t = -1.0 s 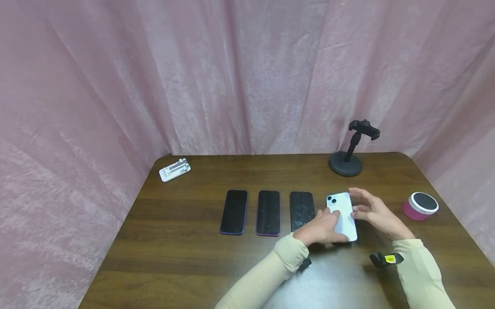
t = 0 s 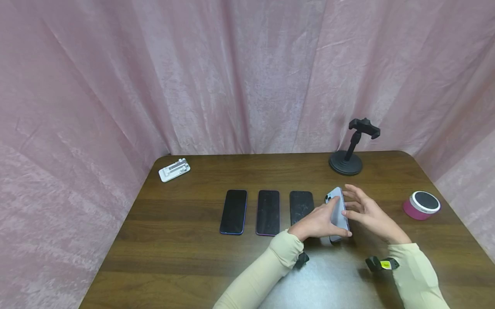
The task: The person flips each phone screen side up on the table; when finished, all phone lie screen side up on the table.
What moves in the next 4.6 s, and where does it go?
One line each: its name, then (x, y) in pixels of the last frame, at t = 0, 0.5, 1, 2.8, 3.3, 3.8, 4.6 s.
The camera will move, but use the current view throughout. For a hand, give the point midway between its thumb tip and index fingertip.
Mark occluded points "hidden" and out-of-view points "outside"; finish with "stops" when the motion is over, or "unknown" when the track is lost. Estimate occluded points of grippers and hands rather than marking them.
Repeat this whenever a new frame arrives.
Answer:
left hand: (341, 212) (338, 210) (331, 213) (325, 214) (328, 216) (334, 221) (336, 222)
right hand: (340, 197) (333, 204) (333, 211) (339, 213) stops

